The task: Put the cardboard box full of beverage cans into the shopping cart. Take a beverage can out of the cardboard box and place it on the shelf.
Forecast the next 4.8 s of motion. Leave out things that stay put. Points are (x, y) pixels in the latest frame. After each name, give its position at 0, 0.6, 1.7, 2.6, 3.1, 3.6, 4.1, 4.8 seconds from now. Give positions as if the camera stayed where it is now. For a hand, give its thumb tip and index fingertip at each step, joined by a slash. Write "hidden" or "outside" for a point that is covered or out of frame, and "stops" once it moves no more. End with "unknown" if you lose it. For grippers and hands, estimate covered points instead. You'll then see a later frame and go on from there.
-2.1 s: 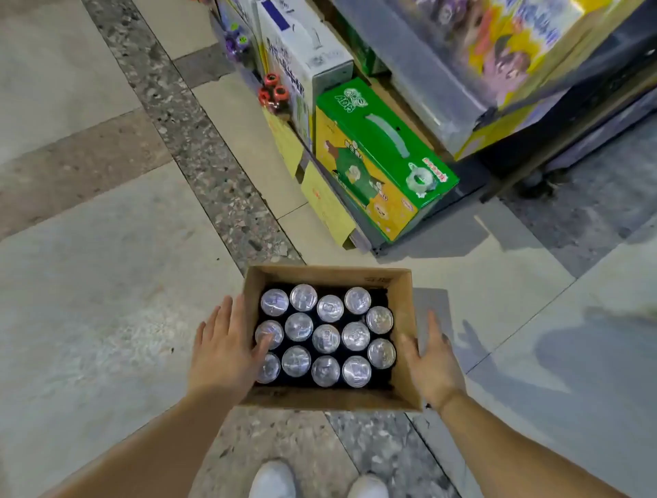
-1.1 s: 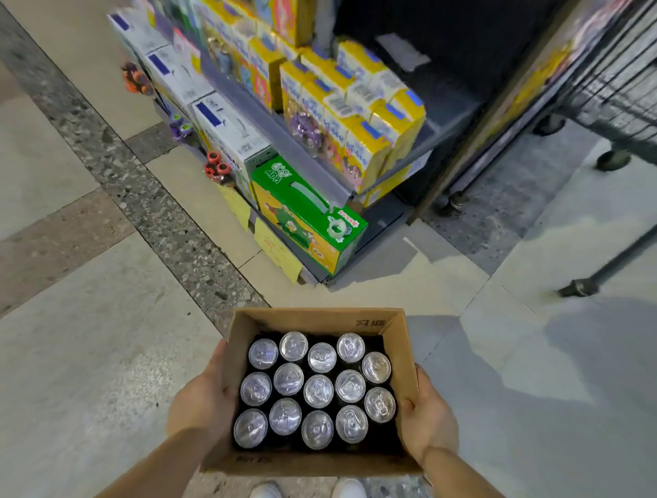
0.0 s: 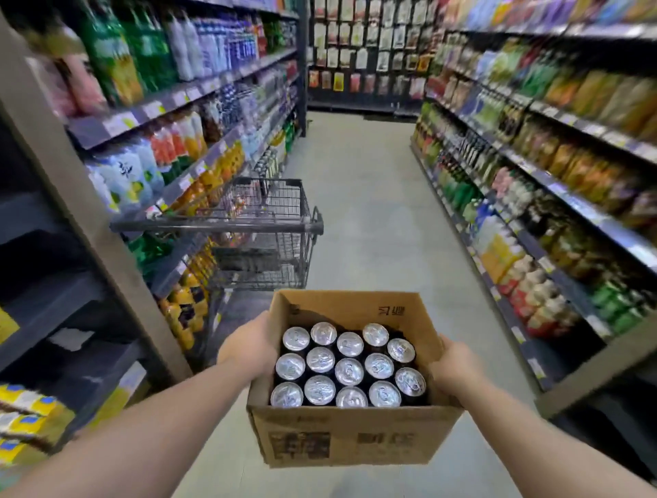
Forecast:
open cardboard box: (351, 375) (442, 239) (279, 144) (265, 205) (264, 210) stops
blue peach Pepsi can: (323, 334) (323, 334) (323, 334) (323, 334) (323, 334) (323, 334) (323, 334) (246, 219)
black Pepsi can: (375, 335) (375, 335) (375, 335) (375, 335) (375, 335) (375, 335) (375, 335) (251, 203)
left hand: (287, 343)/(282, 323) (396, 204)/(394, 203) (245, 135)/(240, 135) (253, 215)/(241, 217) (258, 215)/(242, 222) (259, 218)/(245, 225) (258, 215)/(245, 214) (251, 215)/(241, 223)
right hand: (416, 353)/(421, 352) (503, 227)/(500, 223) (289, 119)/(291, 120) (266, 182)/(263, 185) (269, 186)/(263, 189) (271, 185)/(261, 187) (257, 205)/(247, 199) (254, 205)/(245, 201)

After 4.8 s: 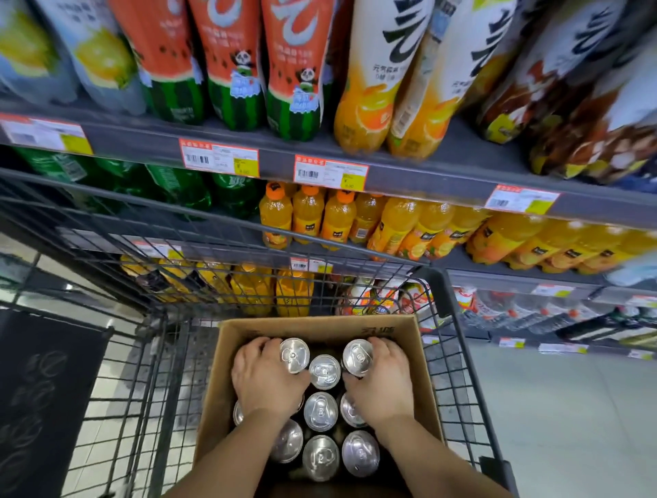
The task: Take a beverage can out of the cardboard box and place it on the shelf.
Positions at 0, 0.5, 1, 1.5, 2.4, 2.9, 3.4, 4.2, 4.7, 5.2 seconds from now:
blue peach Pepsi can: (294, 356) (310, 300) hidden hidden outside outside outside outside outside outside
black Pepsi can: (358, 357) hidden hidden hidden hidden hidden outside outside outside outside
left hand: (307, 368)/(284, 343) (338, 319)/(324, 219) unknown
right hand: (343, 369)/(367, 337) (468, 336)/(472, 267) unknown

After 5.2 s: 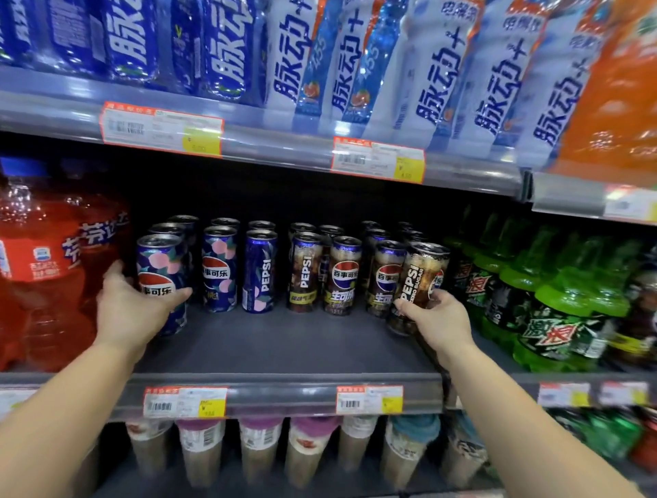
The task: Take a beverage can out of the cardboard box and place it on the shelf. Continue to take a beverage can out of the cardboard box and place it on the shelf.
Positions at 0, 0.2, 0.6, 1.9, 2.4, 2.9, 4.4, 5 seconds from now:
black Pepsi can: (417, 289) (437, 290) (449, 293) hidden hidden hidden hidden hidden
left hand: (193, 288)/(126, 259) (209, 275)/(135, 244) (296, 287)/(240, 250) (81, 393)/(8, 342) unknown
right hand: (395, 302)/(412, 295) (417, 302)/(433, 296) (431, 304)/(446, 300) (79, 366)/(106, 314) unknown

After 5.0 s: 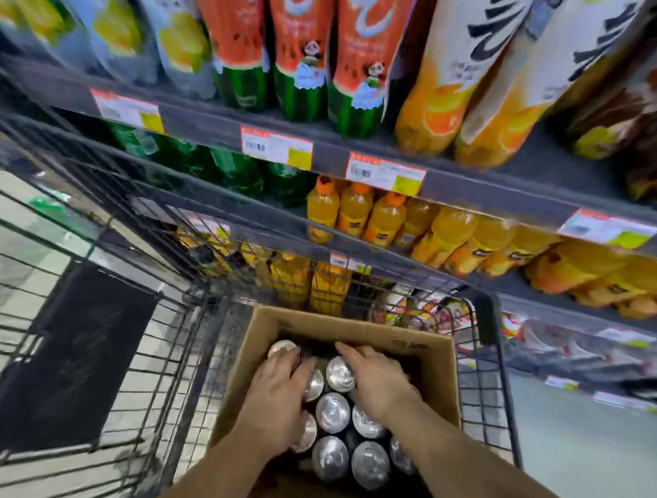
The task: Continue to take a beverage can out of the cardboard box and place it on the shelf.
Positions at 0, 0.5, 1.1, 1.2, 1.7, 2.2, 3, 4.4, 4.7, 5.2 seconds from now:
blue peach Pepsi can: (312, 384) (312, 384) (311, 382) (312, 380) (477, 424) hidden hidden hidden hidden hidden
black Pepsi can: (342, 374) (342, 374) (357, 374) (362, 374) (575, 439) hidden hidden hidden hidden hidden
left hand: (310, 403)/(315, 346) (324, 398)/(313, 345) (316, 398)/(319, 357) (317, 399)/(321, 349) (514, 454)/(522, 285) unknown
right hand: (355, 384)/(337, 338) (351, 385)/(341, 343) (359, 389)/(354, 340) (363, 391)/(359, 339) (573, 464)/(582, 369) unknown

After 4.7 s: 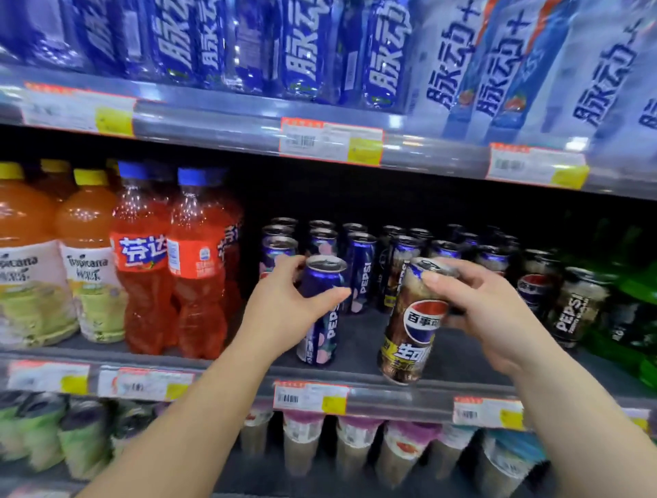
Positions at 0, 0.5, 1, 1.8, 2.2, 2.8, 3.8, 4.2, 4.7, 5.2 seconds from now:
blue peach Pepsi can: (321, 310) (320, 303) (320, 288) (318, 289) (318, 289) (318, 289) (318, 289) hidden hidden hidden
black Pepsi can: (416, 321) (427, 321) (426, 318) (496, 317) (525, 310) (510, 304) hidden hidden hidden hidden
left hand: (354, 292)/(323, 262) (341, 346)/(306, 312) (336, 319)/(298, 314) (442, 327)/(419, 295) (530, 354)/(495, 313) (518, 347)/(489, 321) outside unknown
right hand: (423, 276)/(420, 266) (433, 276)/(428, 265) (428, 278)/(429, 262) (495, 276)/(501, 271) (523, 278)/(531, 271) (519, 292)/(534, 260) outside unknown

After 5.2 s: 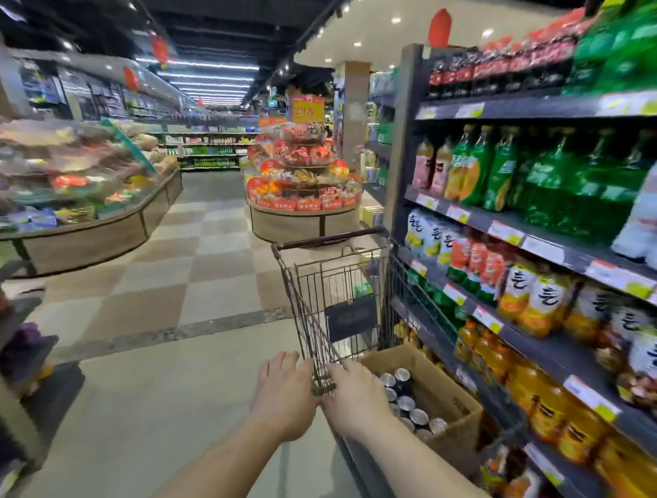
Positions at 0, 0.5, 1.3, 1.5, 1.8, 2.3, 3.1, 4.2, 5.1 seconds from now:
blue peach Pepsi can: hidden (396, 336) hidden hidden hidden (406, 385) (404, 370) (557, 387) hidden
black Pepsi can: hidden (404, 404) (404, 404) (404, 404) (404, 404) (404, 404) (406, 395) (578, 413) hidden
left hand: (321, 390)/(314, 355) (394, 332)/(398, 311) (401, 379)/(412, 369) (391, 393)/(400, 380) (389, 389)/(400, 378) (404, 386)/(415, 374) (403, 374)/(414, 359) (571, 393)/(602, 370) unknown
right hand: (323, 391)/(326, 366) (407, 332)/(416, 321) (413, 385)/(428, 384) (413, 391)/(426, 388) (413, 395)/(428, 390) (406, 412)/(416, 396) (403, 402)/(412, 387) (583, 413)/(633, 417) unknown

